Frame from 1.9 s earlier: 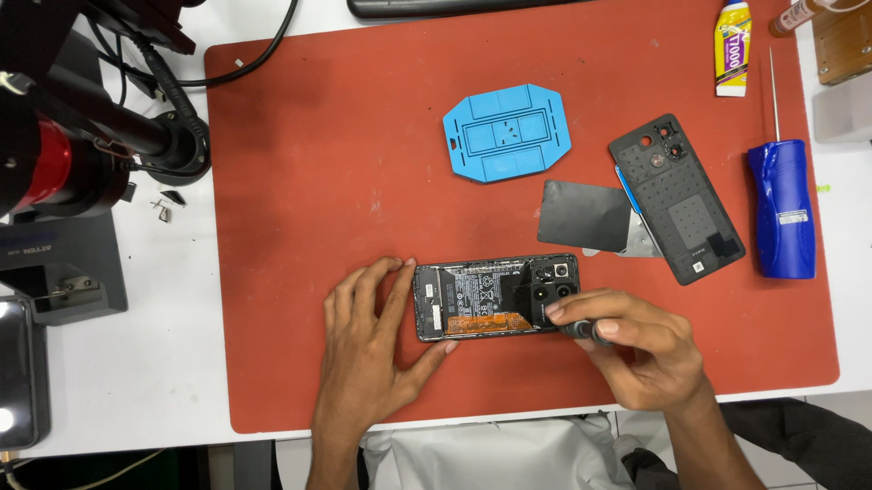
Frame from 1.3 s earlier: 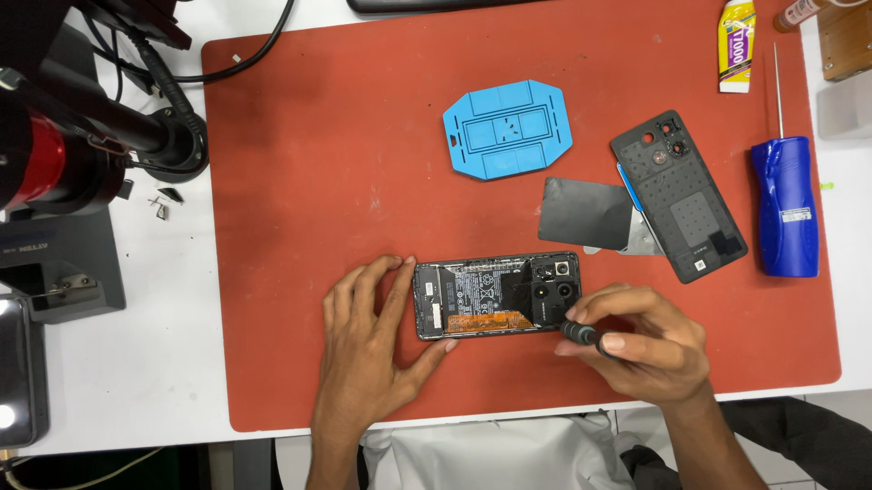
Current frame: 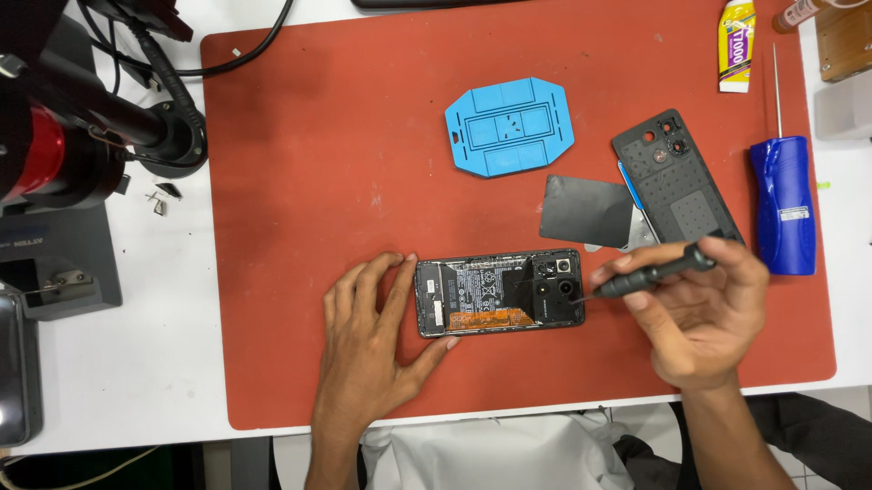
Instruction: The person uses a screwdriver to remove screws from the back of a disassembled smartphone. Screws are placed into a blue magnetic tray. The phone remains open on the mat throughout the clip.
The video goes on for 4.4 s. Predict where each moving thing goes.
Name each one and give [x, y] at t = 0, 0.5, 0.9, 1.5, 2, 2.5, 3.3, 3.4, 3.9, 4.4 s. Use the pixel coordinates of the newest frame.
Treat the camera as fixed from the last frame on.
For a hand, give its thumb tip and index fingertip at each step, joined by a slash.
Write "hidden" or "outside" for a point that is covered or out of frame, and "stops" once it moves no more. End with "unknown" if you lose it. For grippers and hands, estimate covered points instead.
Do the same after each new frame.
dark grey precision screwdriver: [640, 279] [621, 80] [543, 43] [581, 93] [617, 289] [595, 296] [569, 320] [567, 322] [558, 321] [569, 317]
right hand: [635, 293]/[697, 250] [612, 100]/[672, 7] [537, 54]/outside [566, 113]/[618, 21] [593, 300]/[676, 265] [575, 312]/[640, 277] [534, 329]/[599, 324] [533, 330]/[590, 333] [564, 331]/[577, 326] [540, 346]/[587, 324]

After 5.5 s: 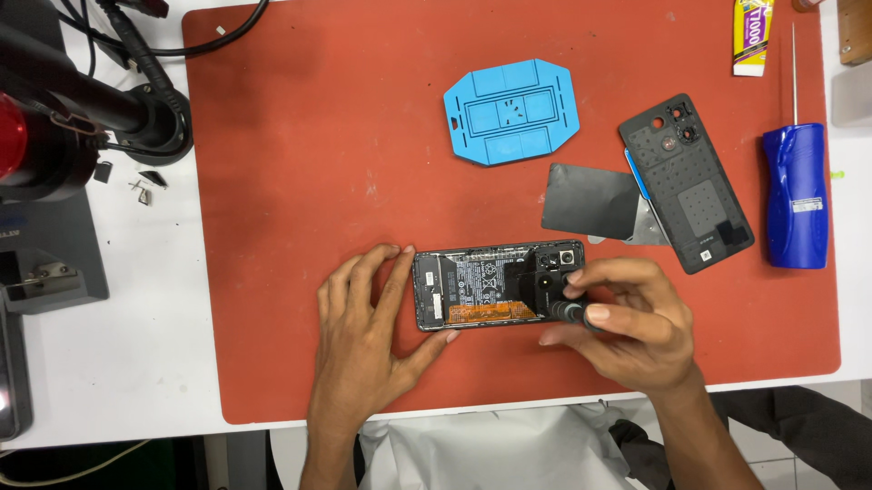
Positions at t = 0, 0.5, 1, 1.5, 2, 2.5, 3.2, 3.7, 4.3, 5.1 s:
dark grey precision screwdriver: [572, 313] [564, 315] [566, 317] [567, 316] [571, 315] [575, 312] [575, 309] [593, 297] [601, 228] [551, 23]
right hand: [546, 339]/[596, 317] [562, 325]/[585, 327] [573, 318]/[585, 330] [558, 332]/[590, 318] [545, 342]/[599, 324] [555, 328]/[600, 320] [572, 313]/[595, 307] [591, 309]/[638, 277] [598, 246]/[651, 177] [538, 36]/outside

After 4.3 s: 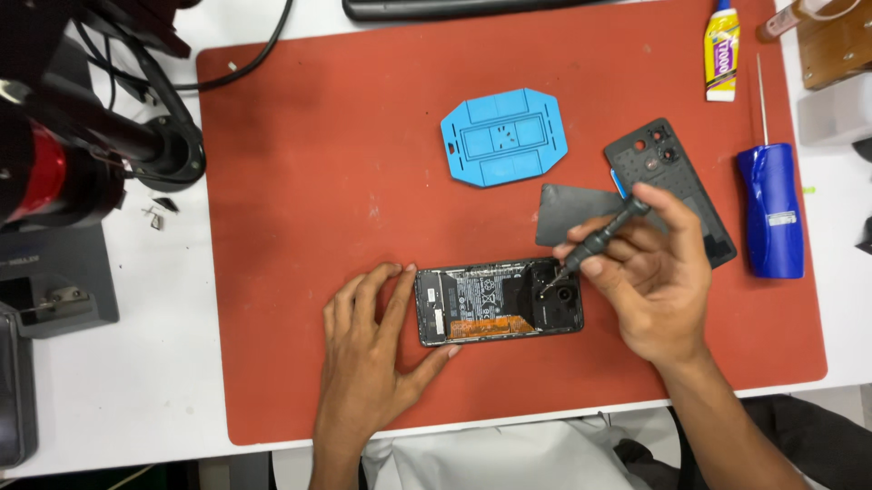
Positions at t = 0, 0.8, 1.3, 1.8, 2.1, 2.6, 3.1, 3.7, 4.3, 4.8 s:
dark grey precision screwdriver: [593, 244] [539, 58] [576, 147] [536, 277] [499, 291] [516, 306] [539, 310] [528, 324] [515, 334] [503, 352]
opened smartphone with exposed battery: [499, 301] [501, 302] [498, 301] [498, 299] [496, 299] [501, 300] [539, 300] stops
left hand: [456, 341]/[412, 268] [451, 344]/[409, 271] [453, 345]/[405, 258] [457, 342]/[416, 261] [456, 341]/[412, 259] [455, 353]/[419, 272] [489, 359]/[459, 270] [466, 350]/[448, 273] stops
right hand: [591, 260]/[636, 196] [528, 70]/outside [562, 163]/[612, 86] [527, 297]/[576, 236] [485, 313]/[530, 255] [498, 324]/[554, 277] [525, 324]/[584, 284] [514, 339]/[563, 307] [503, 344]/[541, 322] [485, 370]/[516, 356]

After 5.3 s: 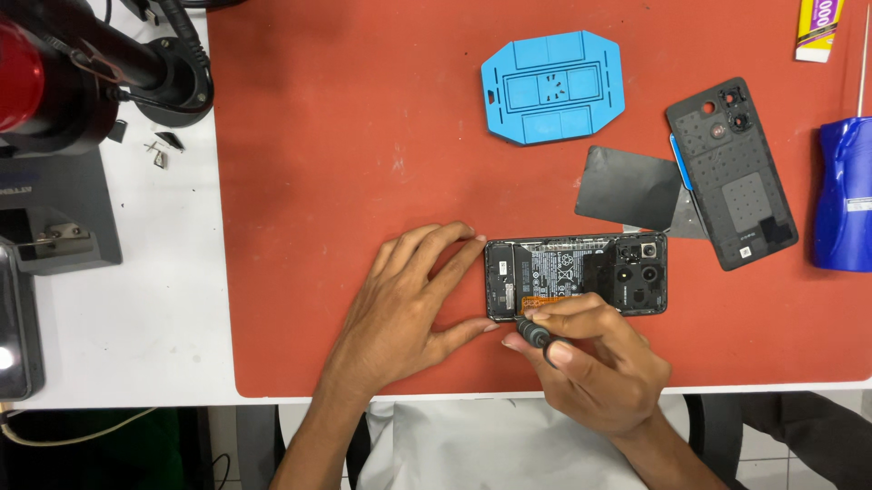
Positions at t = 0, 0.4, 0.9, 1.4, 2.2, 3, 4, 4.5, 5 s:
right hand: [513, 338]/[551, 351] [561, 330]/[541, 341] [544, 331]/[547, 343] [535, 336]/[560, 339] [529, 352]/[531, 360] [518, 339]/[538, 345] [504, 347]/[537, 347] [516, 336]/[544, 342] [521, 340]/[535, 351]

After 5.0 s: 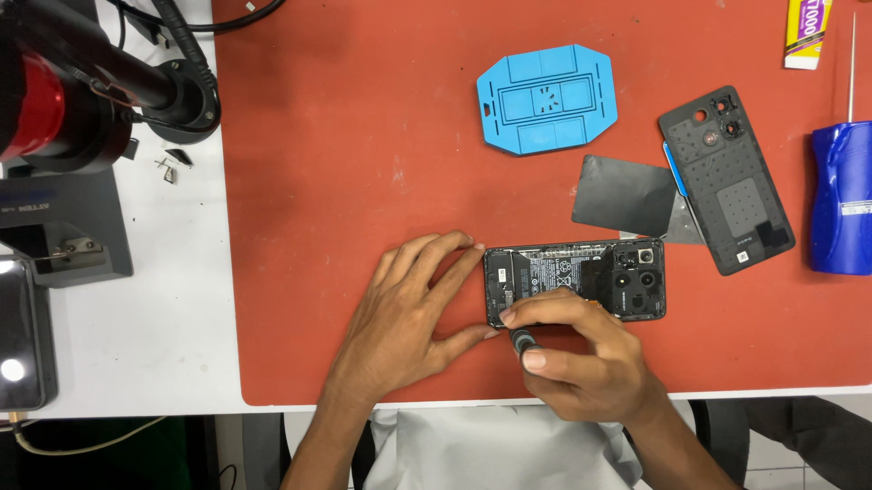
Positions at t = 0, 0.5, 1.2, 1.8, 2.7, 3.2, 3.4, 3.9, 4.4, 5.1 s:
dark grey precision screwdriver: [525, 343] [527, 342] [527, 340] [564, 324] [549, 316] [526, 348] [529, 339] [528, 346] [555, 332] [665, 105]
right hand: [519, 346]/[531, 356] [518, 349]/[538, 355] [525, 339]/[532, 352] [550, 332]/[594, 314] [537, 331]/[568, 305] [528, 355]/[535, 341] [526, 359]/[540, 351] [517, 353]/[537, 354] [546, 339]/[573, 332] [650, 131]/[740, 23]

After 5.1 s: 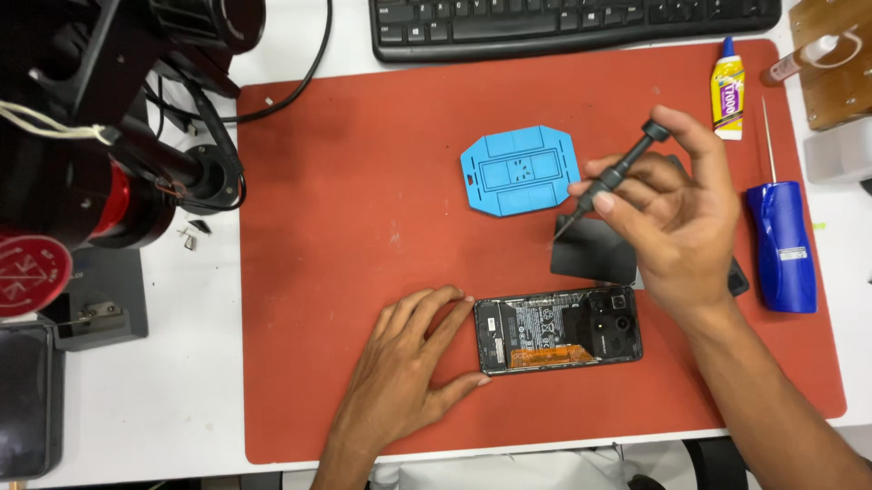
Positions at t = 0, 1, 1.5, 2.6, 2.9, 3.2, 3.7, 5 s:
dark grey precision screwdriver: [609, 178] [571, 130] [542, 293] [526, 274] [519, 286] [504, 308] [500, 303] [498, 301]
right hand: [600, 198]/[655, 119] [559, 152]/[600, 74] [529, 317]/[567, 266] [514, 293]/[549, 250] [498, 302]/[534, 272] [515, 305]/[508, 304] [504, 310]/[507, 294] [509, 307]/[502, 301]

